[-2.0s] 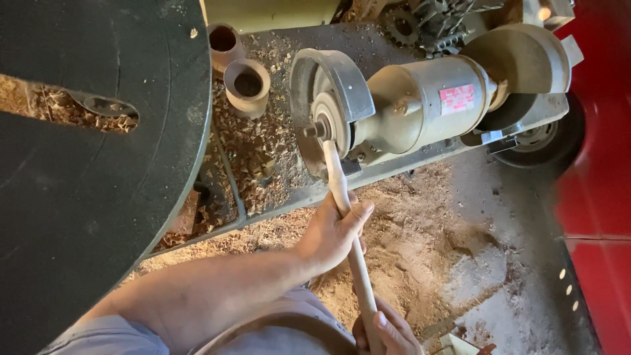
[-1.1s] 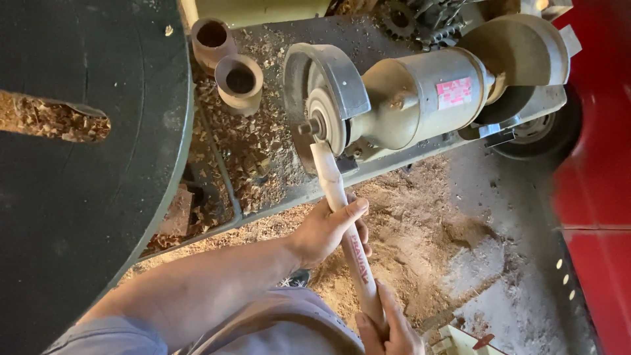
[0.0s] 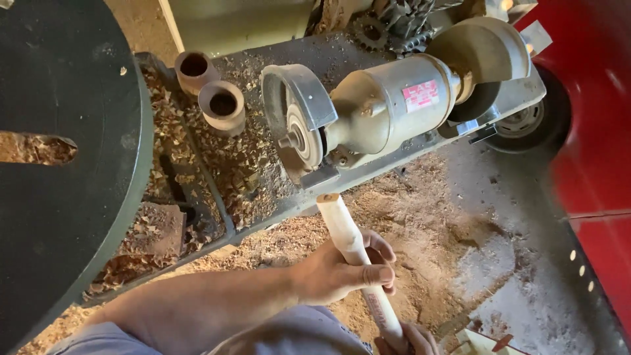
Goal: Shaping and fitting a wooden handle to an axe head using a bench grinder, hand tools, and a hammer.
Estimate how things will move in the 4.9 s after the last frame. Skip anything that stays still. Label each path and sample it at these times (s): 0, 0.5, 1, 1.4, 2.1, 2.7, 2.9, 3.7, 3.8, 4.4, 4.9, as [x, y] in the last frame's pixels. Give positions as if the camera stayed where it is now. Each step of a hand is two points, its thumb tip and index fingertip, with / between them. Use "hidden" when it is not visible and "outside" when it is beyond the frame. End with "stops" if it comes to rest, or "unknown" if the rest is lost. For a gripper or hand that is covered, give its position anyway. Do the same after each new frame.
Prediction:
pale wooden handle with red lettering: [367, 281] [370, 286] [481, 277] [544, 236] [497, 158] [535, 169] [520, 169] [523, 158] [523, 156] [515, 157] [512, 157]
left hand: [387, 273]/[392, 266] [401, 282]/[406, 280] [526, 302]/[522, 295] [544, 252]/[538, 255] [497, 195]/[461, 189] [533, 212]/[511, 198] [533, 202]/[506, 196] [541, 183]/[524, 186] [542, 182]/[524, 185] [541, 185]/[523, 189] [533, 189]/[506, 194]
right hand: [377, 338]/[399, 322] [383, 351]/[404, 331] [460, 309]/[468, 286] [565, 260]/[534, 241] [526, 134]/[514, 148] [571, 175]/[571, 167] [538, 174]/[537, 168] [531, 162]/[526, 160] [531, 161]/[527, 159] [524, 162]/[520, 154] [524, 158]/[521, 157]

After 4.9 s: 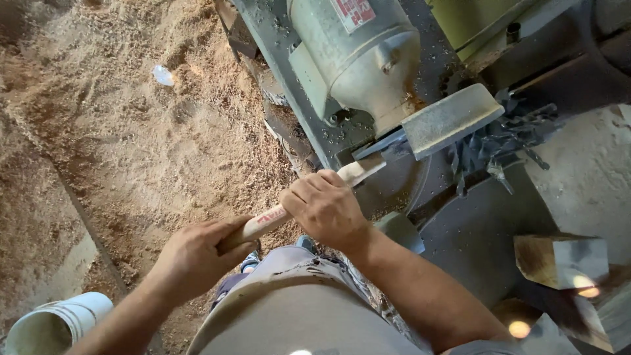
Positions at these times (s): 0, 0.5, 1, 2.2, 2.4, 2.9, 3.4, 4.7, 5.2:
left hand: [250, 248]/[248, 219] [240, 231]/[240, 214] [251, 250]/[245, 220] [250, 239]/[237, 256] [245, 238]/[243, 257] [245, 242]/[241, 226] [240, 236]/[247, 240] [245, 236]/[237, 248] [246, 239]/[239, 246]
right hand: [284, 196]/[290, 202] [284, 198]/[275, 189] [282, 202]/[280, 197] [277, 213]/[290, 209] [279, 215]/[291, 209] [270, 199]/[288, 197] [278, 216]/[290, 206] [271, 196]/[281, 196] [265, 200]/[281, 197]

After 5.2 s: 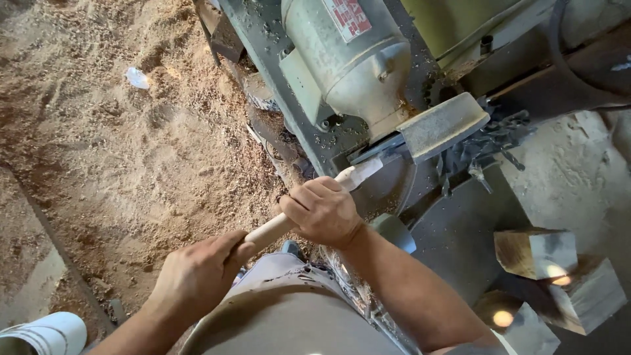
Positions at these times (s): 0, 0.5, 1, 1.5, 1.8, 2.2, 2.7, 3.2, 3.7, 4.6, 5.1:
left hand: [249, 249]/[241, 256] [259, 260]/[250, 275] [255, 255]/[236, 257] [246, 249]/[239, 238] [250, 260]/[244, 243] [256, 266]/[241, 259] [254, 262]/[246, 276] [248, 258]/[240, 248] [243, 255]/[241, 235] [255, 259]/[249, 272] [250, 250]/[235, 253]
right hand: [270, 209]/[285, 205] [275, 221]/[298, 221] [274, 209]/[291, 210] [276, 205]/[278, 204] [277, 207]/[283, 209] [279, 215]/[290, 221] [267, 243]/[302, 227] [270, 210]/[278, 206] [274, 207]/[276, 205] [271, 252]/[299, 225] [265, 219]/[268, 207]

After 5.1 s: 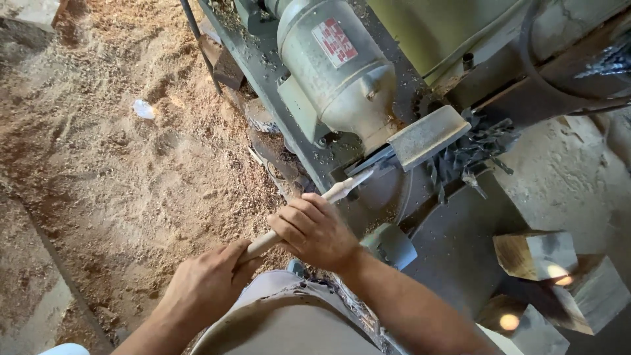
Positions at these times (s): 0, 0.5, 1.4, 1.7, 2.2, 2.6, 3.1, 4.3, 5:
pale wooden handle with red lettering: [290, 228] [293, 225] [293, 230] [290, 228] [295, 229] [294, 231] [292, 227] [135, 313] [59, 344]
left hand: [255, 262]/[242, 267] [259, 260]/[244, 275] [261, 270]/[247, 278] [261, 264]/[241, 277] [260, 261]/[248, 284] [259, 285]/[247, 282] [254, 272]/[245, 280] [133, 338]/[116, 323] outside
right hand: [269, 231]/[271, 219] [272, 227]/[277, 220] [276, 235]/[293, 236] [269, 225]/[278, 221] [276, 224]/[276, 219] [271, 234]/[288, 233] [274, 237]/[291, 237] [171, 287]/[168, 267] [56, 324]/[67, 277]

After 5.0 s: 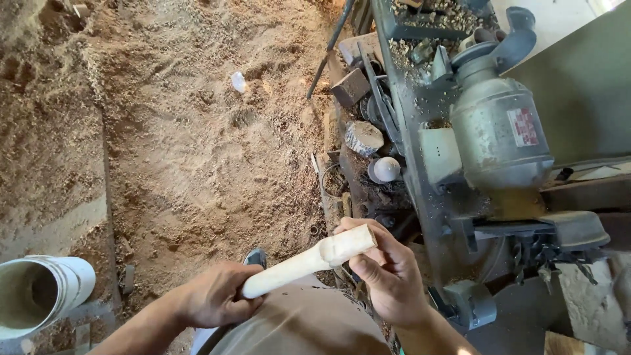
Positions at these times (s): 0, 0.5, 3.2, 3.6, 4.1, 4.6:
pale wooden handle with red lettering: [291, 270] [280, 255] [22, 228] outside outside outside
left hand: [256, 302]/[252, 300] [266, 282]/[254, 281] [22, 246]/[32, 230] outside outside outside
right hand: [357, 259]/[348, 225] [334, 245]/[327, 236] [120, 159]/[135, 153] outside outside outside

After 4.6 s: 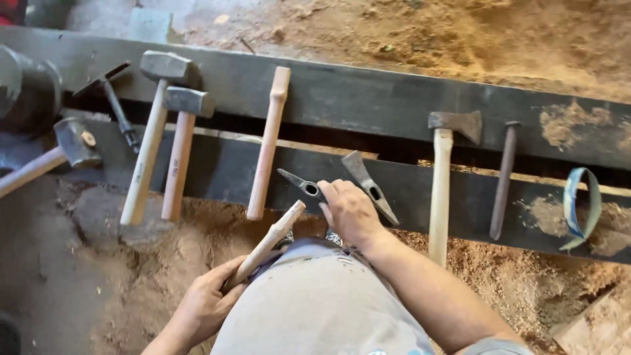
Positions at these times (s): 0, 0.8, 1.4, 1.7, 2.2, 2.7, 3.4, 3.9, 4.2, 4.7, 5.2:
pale wooden handle with red lettering: [254, 258] [250, 249] [252, 255] [255, 257] [273, 244] [298, 264] [315, 280] [316, 279] [321, 268] [300, 282] [282, 294]
narrow steel pick-hammer head: [312, 189] [317, 184] [314, 187] [319, 186] [347, 170] [392, 207] [411, 229] [410, 222] [415, 219] [341, 274] [327, 315]
left hand: [244, 286]/[255, 260] [256, 248]/[266, 238] [258, 251]/[272, 250] [260, 254]/[273, 245] [263, 265]/[279, 241] [281, 295]/[293, 254] [296, 307]/[306, 265] [303, 304]/[312, 262] [307, 288]/[316, 259] [309, 279]/[308, 272] [296, 269]/[284, 274]
right hand: [322, 206]/[320, 186] [324, 194]/[319, 183] [322, 196]/[315, 182] [325, 197]/[319, 181] [351, 199]/[348, 168] [391, 222]/[393, 203] [397, 248]/[383, 237] [395, 246]/[379, 230] [392, 265]/[383, 229] [356, 343]/[310, 249] outside/[288, 291]

